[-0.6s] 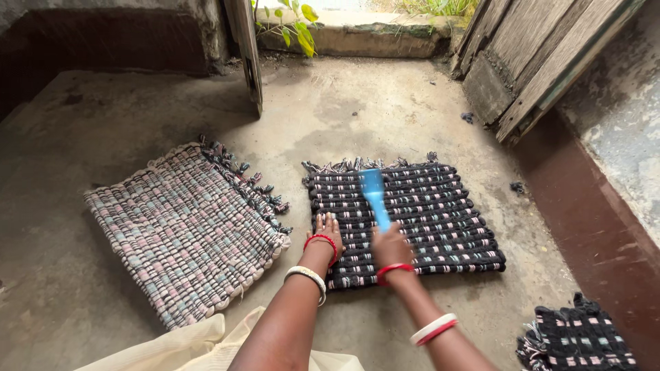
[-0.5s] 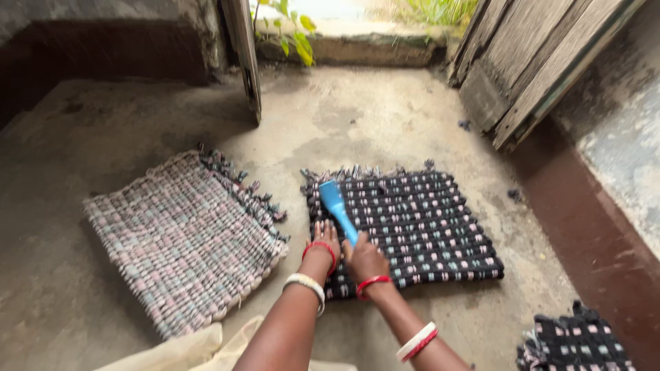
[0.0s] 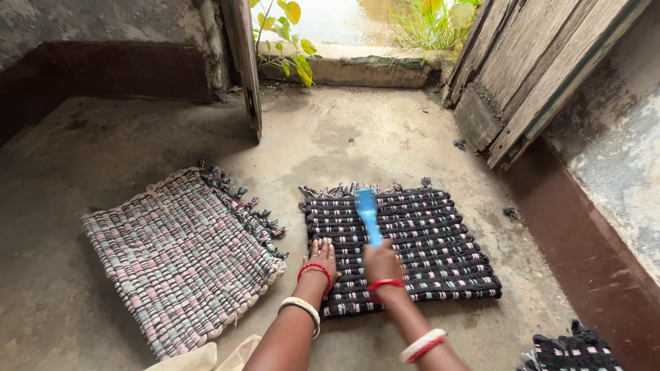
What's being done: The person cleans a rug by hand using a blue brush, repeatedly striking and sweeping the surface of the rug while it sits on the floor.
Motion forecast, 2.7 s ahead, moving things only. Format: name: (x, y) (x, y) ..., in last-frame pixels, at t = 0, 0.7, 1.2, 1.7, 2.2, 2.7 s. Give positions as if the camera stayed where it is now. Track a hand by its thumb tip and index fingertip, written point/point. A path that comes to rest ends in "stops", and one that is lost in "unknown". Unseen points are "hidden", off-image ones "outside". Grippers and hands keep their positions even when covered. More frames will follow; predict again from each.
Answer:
blue brush: (369, 218) (326, 221) (388, 222) (418, 217) (387, 220) (338, 229)
left hand: (338, 274)/(329, 244) (337, 275)/(330, 244) (338, 277)/(329, 246) (338, 277)/(329, 247) (333, 261)/(323, 244) (301, 235)/(288, 243)
right hand: (367, 245)/(386, 248) (334, 247)/(351, 251) (387, 245)/(404, 253) (423, 241)/(438, 249) (400, 243)/(414, 251) (349, 258)/(364, 260)

